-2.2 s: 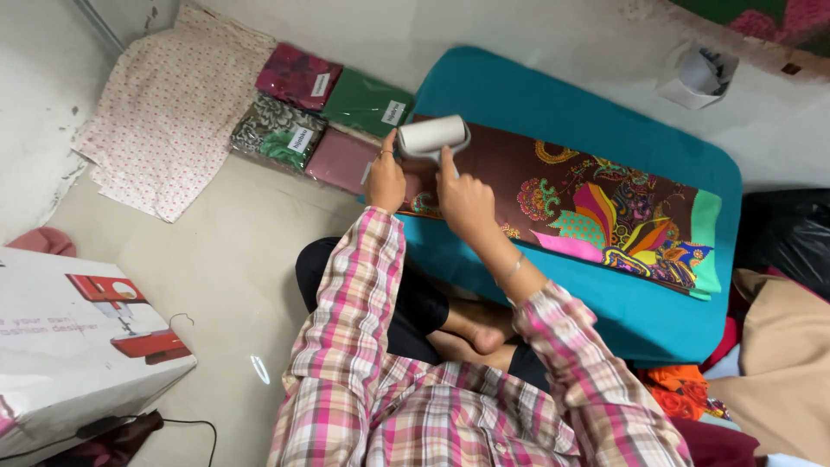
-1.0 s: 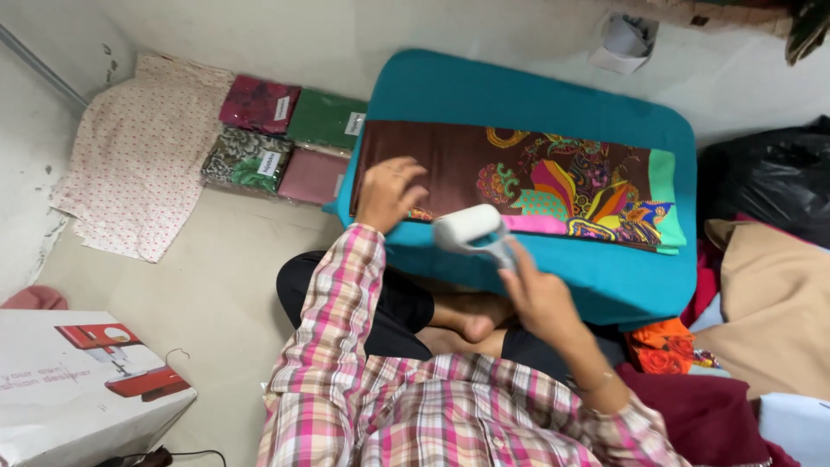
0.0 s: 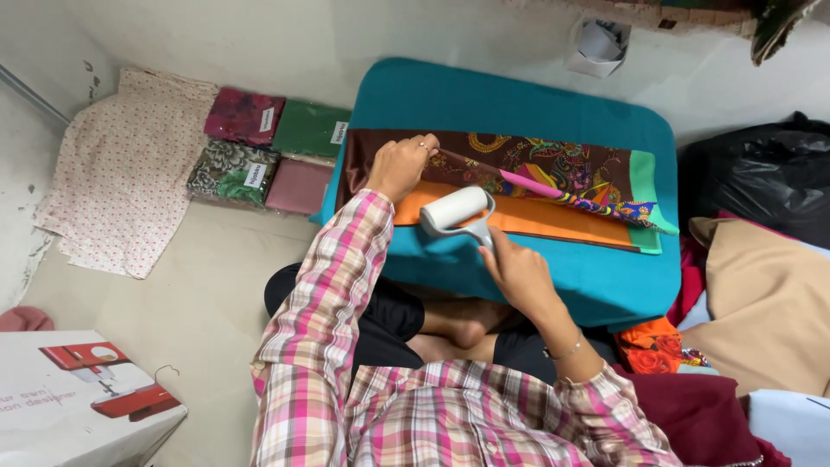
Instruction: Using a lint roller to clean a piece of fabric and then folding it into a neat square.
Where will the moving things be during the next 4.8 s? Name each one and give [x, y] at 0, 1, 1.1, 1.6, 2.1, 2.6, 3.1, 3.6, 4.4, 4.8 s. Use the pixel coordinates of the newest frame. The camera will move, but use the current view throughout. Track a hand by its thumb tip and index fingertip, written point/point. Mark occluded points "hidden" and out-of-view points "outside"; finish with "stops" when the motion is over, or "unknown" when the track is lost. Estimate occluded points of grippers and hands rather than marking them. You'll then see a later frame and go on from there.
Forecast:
white lint roller: [463, 218] [521, 199] [526, 211] [615, 232] [714, 178] outside stops
brown paisley fabric with green border: [503, 185] [499, 178] [500, 178] [498, 177] [503, 174] [513, 173] [505, 178] [501, 178] [530, 179] [524, 220]
left hand: [436, 150]/[429, 149] [424, 155]/[418, 154] [422, 158]/[416, 158] [426, 171]/[421, 162] [438, 153]/[425, 155] [437, 182]/[425, 177] [377, 196]/[383, 189] [359, 220]/[362, 201] [310, 110]/[322, 106] [401, 152]/[403, 132]
right hand: [479, 251]/[487, 230] [529, 240]/[541, 215] [535, 251]/[548, 227] [642, 274]/[652, 252] unknown

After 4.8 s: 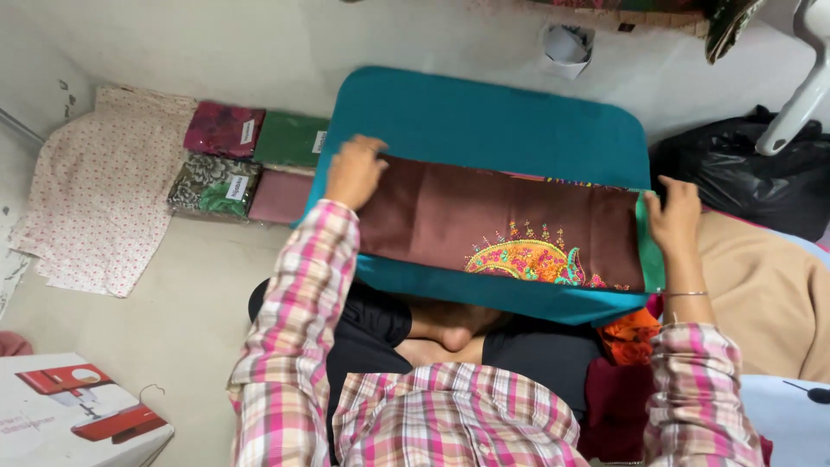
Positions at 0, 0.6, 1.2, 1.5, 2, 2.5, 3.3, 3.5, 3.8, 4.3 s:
brown paisley fabric with green border: [503, 224] [507, 225] [506, 225] [501, 220] [494, 218] [500, 218] [428, 209] stops
left hand: [379, 162]/[381, 143] [418, 171]/[419, 164] [383, 161]/[377, 158] [382, 157]/[379, 143] [519, 234]/[517, 197] [522, 239]/[512, 190] [383, 164]/[388, 167] [370, 178]/[364, 167] [372, 183]/[364, 162] [361, 176]/[354, 159]
right hand: [647, 191]/[657, 177] [628, 213]/[631, 202] [653, 196]/[653, 196] [648, 192]/[655, 179] [634, 271]/[663, 263] [655, 254]/[665, 268] [441, 233]/[447, 205] [456, 221]/[462, 196] [473, 167]/[476, 159] [483, 183]/[489, 169]

